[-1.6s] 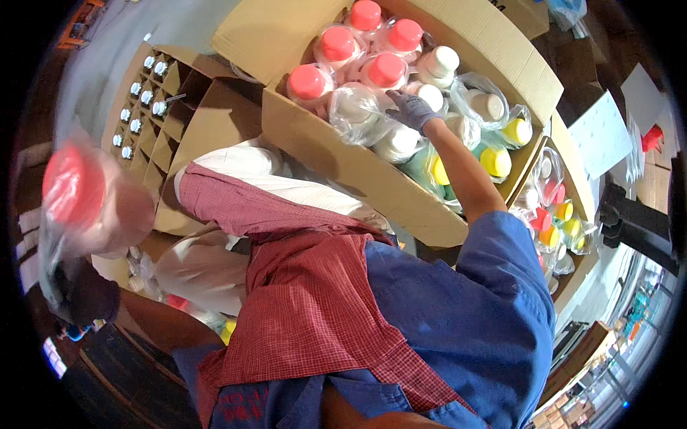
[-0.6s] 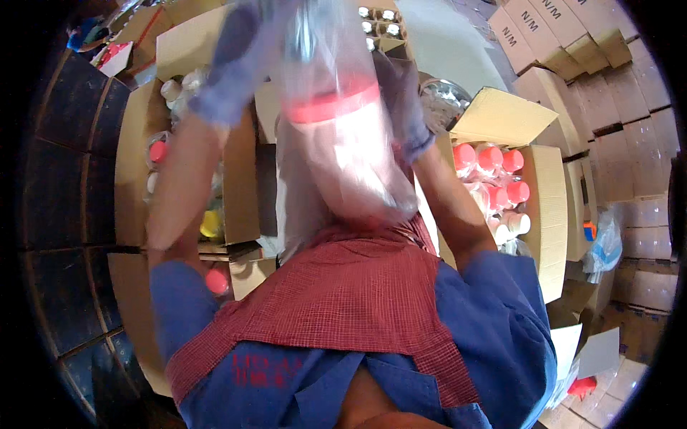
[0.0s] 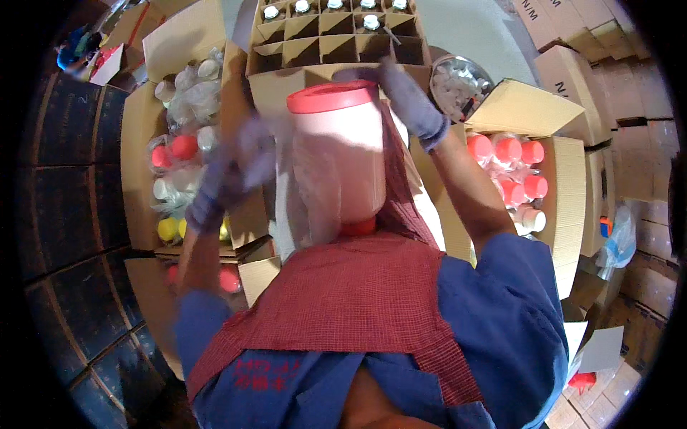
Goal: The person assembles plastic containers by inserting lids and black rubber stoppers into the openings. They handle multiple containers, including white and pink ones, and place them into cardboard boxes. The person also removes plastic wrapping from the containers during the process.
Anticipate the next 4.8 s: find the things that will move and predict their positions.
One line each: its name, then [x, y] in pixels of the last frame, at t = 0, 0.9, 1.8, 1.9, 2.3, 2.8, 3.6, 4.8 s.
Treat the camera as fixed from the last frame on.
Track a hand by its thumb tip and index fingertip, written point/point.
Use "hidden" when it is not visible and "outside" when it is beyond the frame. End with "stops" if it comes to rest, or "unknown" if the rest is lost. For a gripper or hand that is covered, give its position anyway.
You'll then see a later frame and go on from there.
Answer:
pink thermos shell: [341, 159] [334, 177] [346, 174] [359, 181] [354, 189] [341, 203] [363, 153] [361, 153]
red thermos base ring: [333, 97] [335, 107] [334, 105] [354, 108] [350, 121] [351, 100] [347, 59] [304, 41]
red thermos cup cap: [357, 226] [365, 237] [363, 241] hidden hidden hidden hidden hidden
left hand: [257, 128]/[248, 95] [262, 79]/[294, 56] [284, 79]/[296, 48] [358, 111]/[345, 59] [330, 108]/[338, 75] [334, 65]/[337, 46] [325, 31]/[324, 15] [278, 25]/[291, 24]
right hand: [382, 71]/[369, 65] [418, 39]/[352, 55] [409, 33]/[342, 51] [394, 37]/[336, 58] [385, 88]/[369, 73] [370, 83]/[359, 70] [372, 32]/[362, 24] [359, 35]/[366, 17]

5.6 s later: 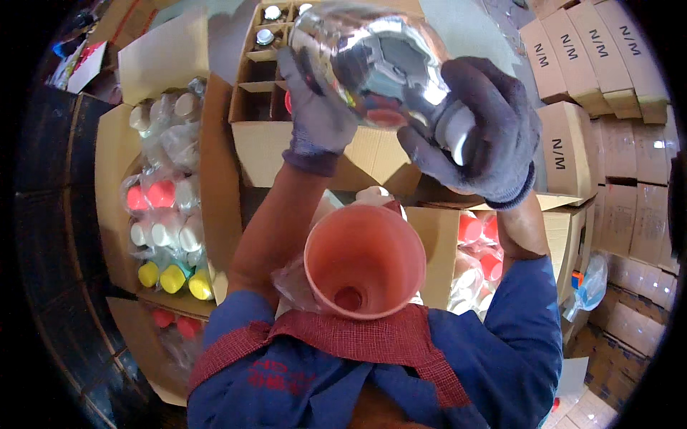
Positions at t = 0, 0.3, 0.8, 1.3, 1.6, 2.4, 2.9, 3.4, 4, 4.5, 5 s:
pink thermos shell: [364, 261] [364, 261] [364, 261] [348, 266] [348, 268] [349, 280] [347, 289] [376, 270] [414, 239] [416, 235] [438, 244]
silver glass thermos liner: [370, 66] [430, 199] [309, 261] [386, 290] [390, 276] [368, 277] [368, 306] hidden hidden [353, 253] [407, 244]
red thermos cup cap: hidden hidden [365, 364] [353, 328] hidden hidden hidden [339, 326] [344, 244] [328, 315] [342, 321]
left hand: [305, 62]/[335, 42] [253, 103]/[303, 57] [135, 159]/[153, 97] [371, 283]/[409, 235] [367, 278]/[399, 234] [361, 269]/[364, 224] [364, 303]/[385, 263] [305, 321]/[307, 296] [327, 319]/[311, 289] [341, 334]/[319, 293] [409, 323]/[420, 283]
right hand: [411, 125]/[436, 66] [465, 229]/[592, 145] [414, 245]/[462, 169] [416, 223]/[382, 206] [412, 234]/[391, 210] [415, 252]/[397, 224] [407, 262]/[401, 229] [422, 304]/[433, 261] [463, 264]/[450, 253] [463, 261]/[447, 242] [464, 243]/[449, 220]

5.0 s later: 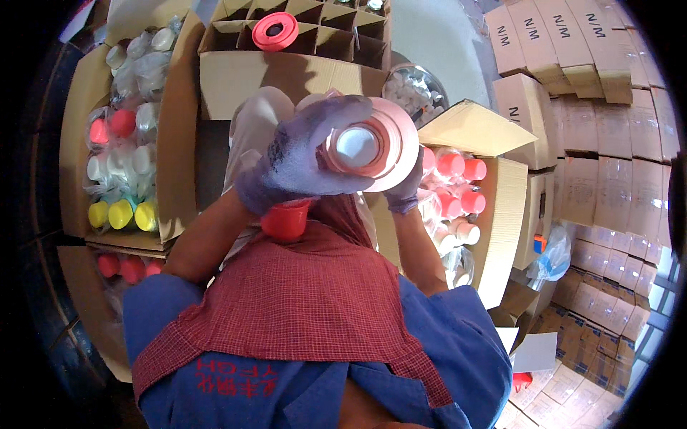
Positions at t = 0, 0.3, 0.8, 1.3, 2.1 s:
pink thermos shell: [389, 145] [383, 144] [368, 136] stops
silver glass thermos liner: [356, 146] [362, 150] hidden hidden [335, 136]
left hand: [359, 182]/[365, 106] [364, 170]/[363, 101] [334, 160]/[337, 118] [320, 157]/[314, 115] [327, 159]/[339, 132]
right hand: [415, 148]/[398, 128] [406, 135]/[388, 124] [405, 144]/[392, 126] [395, 142]/[398, 124] [369, 147]/[388, 123]

